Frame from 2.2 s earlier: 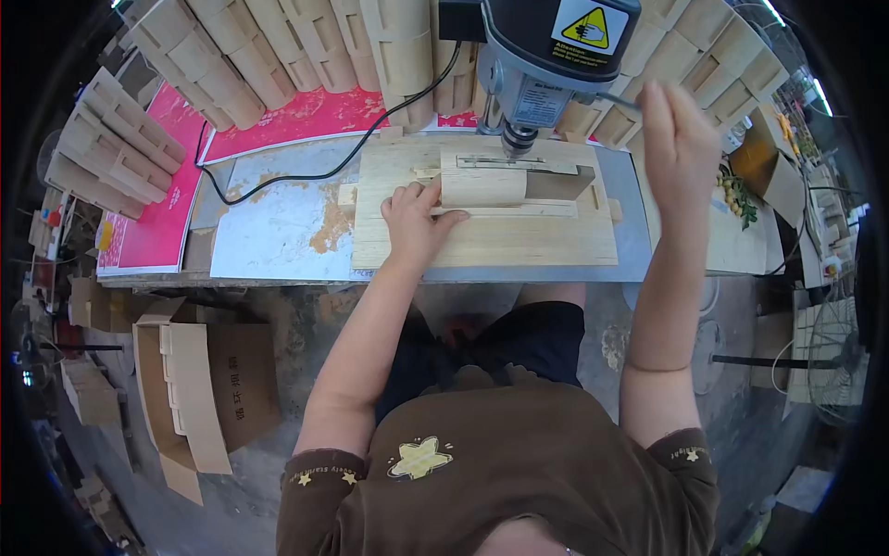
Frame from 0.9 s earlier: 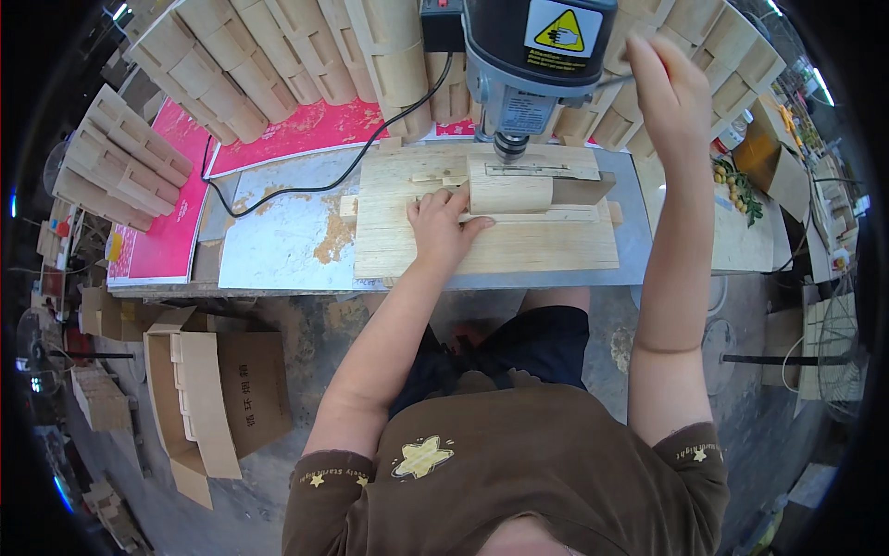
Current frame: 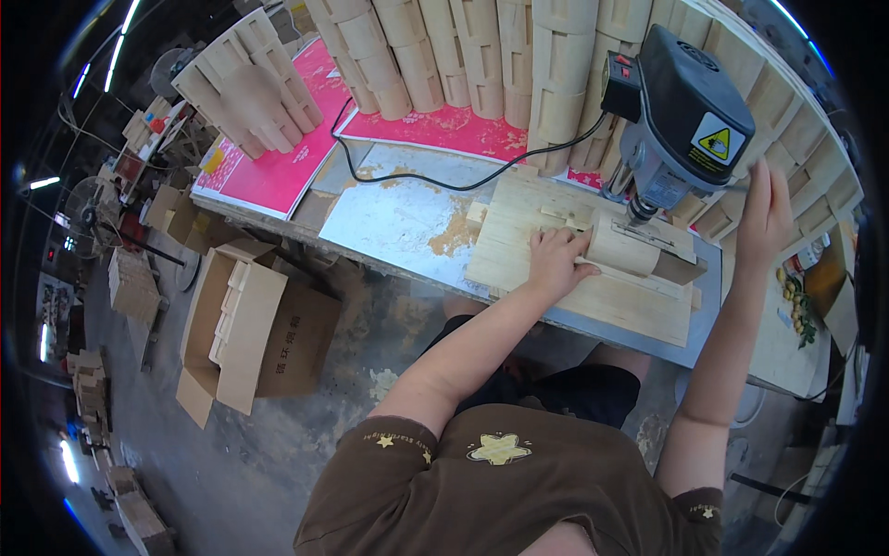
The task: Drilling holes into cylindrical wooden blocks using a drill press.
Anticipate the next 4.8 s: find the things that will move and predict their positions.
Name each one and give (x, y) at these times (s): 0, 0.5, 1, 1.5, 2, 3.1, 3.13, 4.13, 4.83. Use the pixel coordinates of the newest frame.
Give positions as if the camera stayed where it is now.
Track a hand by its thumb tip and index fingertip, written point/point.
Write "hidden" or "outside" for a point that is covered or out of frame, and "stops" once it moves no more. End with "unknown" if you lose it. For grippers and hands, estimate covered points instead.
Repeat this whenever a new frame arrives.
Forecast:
cylindrical wooden block: (624, 246) (603, 248) (472, 265) (542, 295) (596, 301) (597, 244) (597, 243) (580, 239) (608, 250)
wooden drilling jig: (660, 268) (645, 265) (609, 320) (612, 315) (635, 317) (637, 262) (637, 262) (615, 255) (648, 267)
drill press feed lever with red knob: (740, 186) (705, 150) (705, 150) hidden hidden (731, 163) (732, 165) (695, 211) (711, 158)
left hand: (593, 273)/(592, 232) (590, 271)/(581, 250) (452, 265)/(450, 253) (530, 257)/(518, 278) (570, 323)/(565, 281) (568, 272)/(570, 234) (568, 271)/(570, 234) (557, 265)/(553, 242) (583, 273)/(577, 253)
right hand: (758, 165)/(752, 161) (668, 248)/(672, 227) (647, 328)/(659, 312) (645, 319)/(657, 304) (648, 318)/(661, 300) (745, 108)/(742, 113) (747, 112)/(745, 117) (688, 255)/(708, 230) (744, 120)/(739, 134)

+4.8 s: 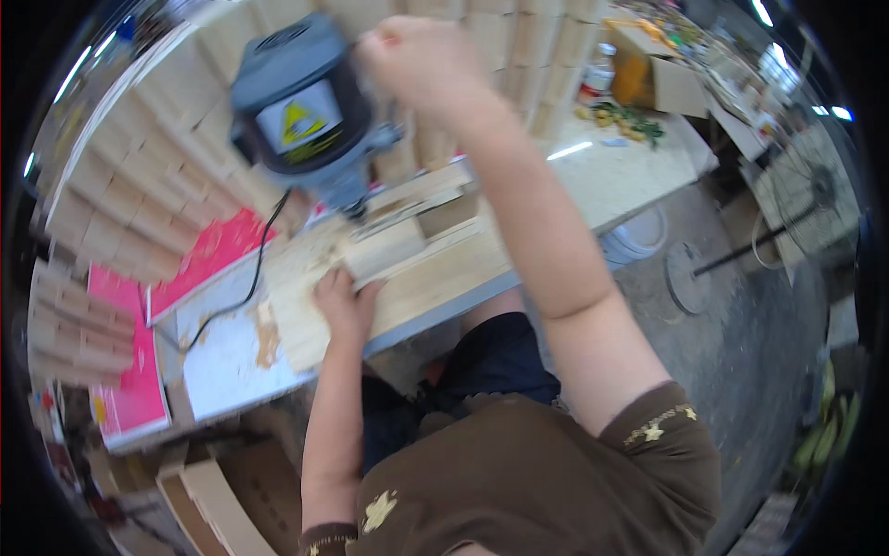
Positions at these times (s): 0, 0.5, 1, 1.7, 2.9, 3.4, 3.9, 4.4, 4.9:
cylindrical wooden block: (383, 246) (394, 240) (396, 237) (387, 247) (215, 373) (167, 371) (129, 395) (114, 375) (113, 380)
wooden drilling jig: (431, 227) (439, 224) (443, 221) (431, 231) (421, 279) (437, 265) (475, 265) (489, 258) (457, 267)
drill press feed lever with red knob: (386, 97) (427, 150) (433, 151) (420, 63) stops
left hand: (380, 283)/(360, 272) (387, 280)/(364, 257) (387, 279)/(364, 256) (381, 278)/(358, 256) (239, 377)/(192, 380) (189, 374)/(169, 379) (138, 389)/(132, 405) (125, 371)/(121, 385) (107, 260)/(86, 270)
right hand: (373, 38)/(390, 52) (440, 183)/(433, 180) (435, 181)/(429, 171) (442, 225)/(434, 196) (478, 261)/(473, 241) (502, 264)/(504, 243) (532, 266)/(532, 246) (543, 267)/(542, 246) (517, 278)/(520, 261)

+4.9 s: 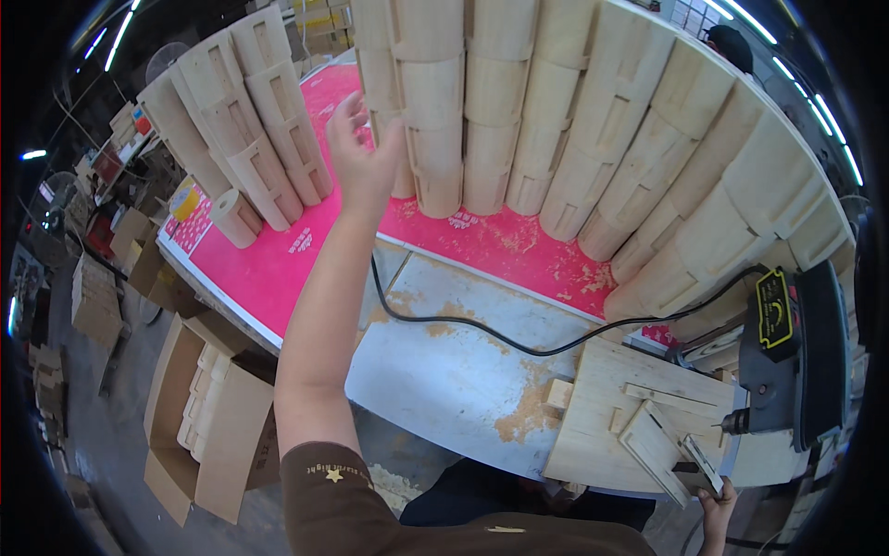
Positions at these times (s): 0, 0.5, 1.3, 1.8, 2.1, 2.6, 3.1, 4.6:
cylindrical wooden block: (383, 28) (415, 17) (602, 448) (604, 456) (607, 455) (607, 460) (652, 475) (661, 405)
wooden drilling jig: (670, 452) (661, 448) (653, 454) (665, 460) (664, 458) (665, 458) (668, 464) (690, 417)
left hand: (395, 123)/(348, 97) (450, 37)/(361, 15) (588, 467)/(585, 423) (608, 445)/(601, 420) (616, 435)/(601, 420) (611, 441)/(603, 425) (646, 447)/(641, 404) (624, 429)/(634, 398)
right hand: (699, 493)/(709, 484) (691, 490)/(702, 482) (693, 464)/(701, 442) (703, 453)/(709, 435) (702, 456)/(709, 437) (706, 452)/(711, 434) (690, 462)/(698, 445) (836, 314)/(828, 302)

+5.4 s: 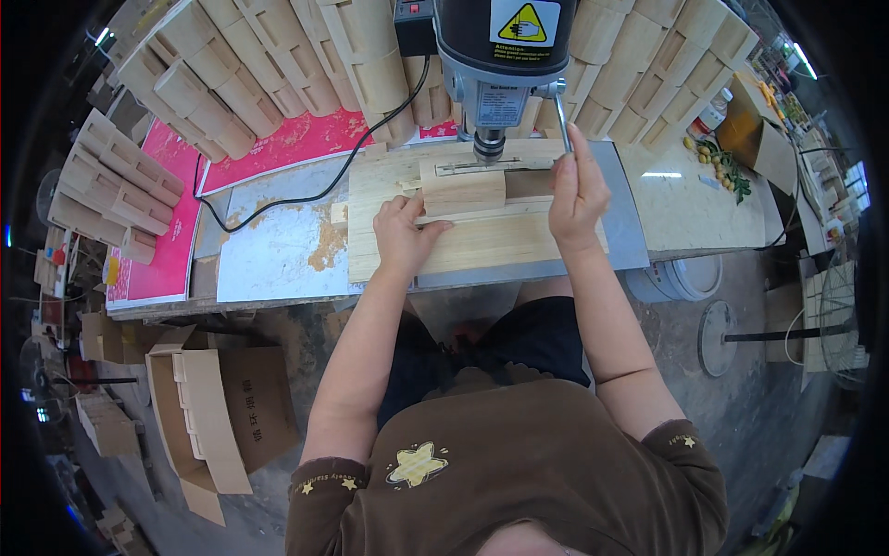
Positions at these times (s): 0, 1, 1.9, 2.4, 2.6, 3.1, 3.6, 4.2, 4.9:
cylindrical wooden block: (463, 185) (491, 187) (494, 185) (491, 195) (425, 223) (400, 259) (479, 244) (465, 189) (470, 190)
wooden drilling jig: (513, 186) (539, 187) (539, 186) (535, 198) (515, 218) (495, 252) (527, 241) (511, 188) (519, 188)
drill press feed lever with red knob: (563, 125) (576, 88) (580, 25) (575, 33) (575, 33) (575, 33) (575, 33) (575, 33) (592, 63)
left hand: (446, 228)/(428, 192) (471, 222)/(454, 201) (473, 219)/(456, 195) (464, 226)/(451, 201) (404, 248)/(390, 235) (371, 239)/(371, 263) (459, 257)/(442, 245) (449, 230)/(428, 191) (449, 228)/(433, 192)
right hand: (566, 156)/(569, 128) (593, 72)/(590, 85) outside/(572, 8) (554, 189)/(552, 168) (561, 208)/(559, 189) (542, 236)/(538, 216) (548, 236)/(546, 212) (530, 181)/(530, 155) (594, 32)/(592, 32)

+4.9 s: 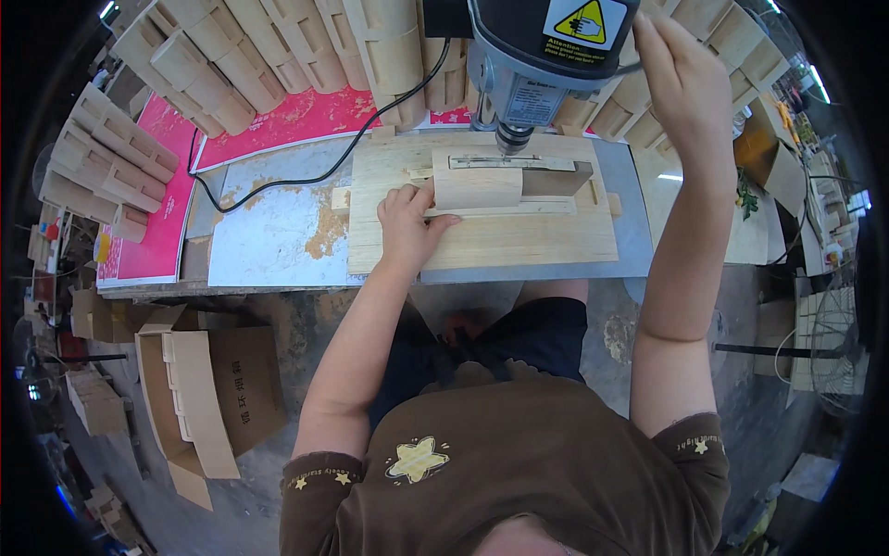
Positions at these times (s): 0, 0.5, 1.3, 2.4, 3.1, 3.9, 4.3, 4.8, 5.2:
cylindrical wooden block: (478, 182) (473, 181) (505, 181) (504, 180) (372, 248) (478, 255) (494, 207) (477, 183) (477, 182)
wooden drilling jig: (529, 185) (525, 184) (554, 185) (554, 184) (518, 256) (531, 256) (542, 211) (527, 186) (529, 186)
drill press feed lever with red knob: (629, 68) (587, 117) (623, 43) (611, 47) (620, 35) (620, 35) (620, 35) (620, 35) (626, 47)
left hand: (454, 221)/(439, 182) (449, 222)/(437, 182) (478, 216)/(463, 184) (481, 213)/(467, 182) (352, 255)/(341, 254) (449, 257)/(434, 250) (470, 254)/(449, 201) (454, 221)/(436, 176) (452, 221)/(437, 177)
right hand: (637, 37)/(632, 35) (576, 165)/(580, 138) (623, 13)/(621, 27) outside (573, 251)/(569, 230) (554, 255)/(552, 229) (555, 212)/(566, 173) (574, 143)/(601, 96) (628, 2)/(631, 12)

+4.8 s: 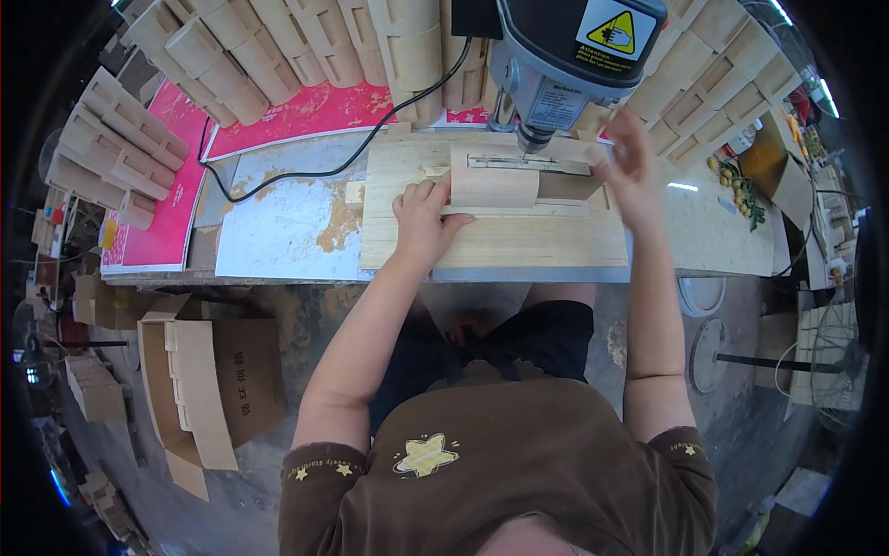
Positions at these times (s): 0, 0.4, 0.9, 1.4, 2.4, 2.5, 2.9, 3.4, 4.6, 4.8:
cylindrical wooden block: (495, 182) (495, 181) (491, 180) (498, 181) (522, 181) (523, 182) (521, 180) (388, 220) (167, 237) (116, 225)
wooden drilling jig: (545, 188) (546, 188) (542, 187) (549, 186) (570, 188) (571, 189) (570, 188) (528, 244) (539, 258) (550, 262)
drill press feed lever with red knob: (653, 42) (652, 56) (614, 131) (635, 69) (613, 133) (635, 121) (637, 46) hidden hidden hidden
left hand: (469, 220)/(454, 173) (468, 219)/(455, 175) (465, 219)/(452, 174) (471, 218)/(457, 178) (491, 217)/(480, 172) (492, 219)/(481, 173) (499, 210)/(484, 178) (365, 236)/(352, 215) (186, 245)/(166, 255) (130, 226)/(118, 241)
right hand: (594, 148)/(622, 103) (655, 13)/(656, 23) (607, 166)/(612, 136) (649, 37)/(648, 46) (609, 168)/(607, 155) (641, 128)/(640, 117) (629, 44)/(622, 29) (589, 242)/(587, 220) (609, 261)/(606, 242) (617, 269)/(611, 245)

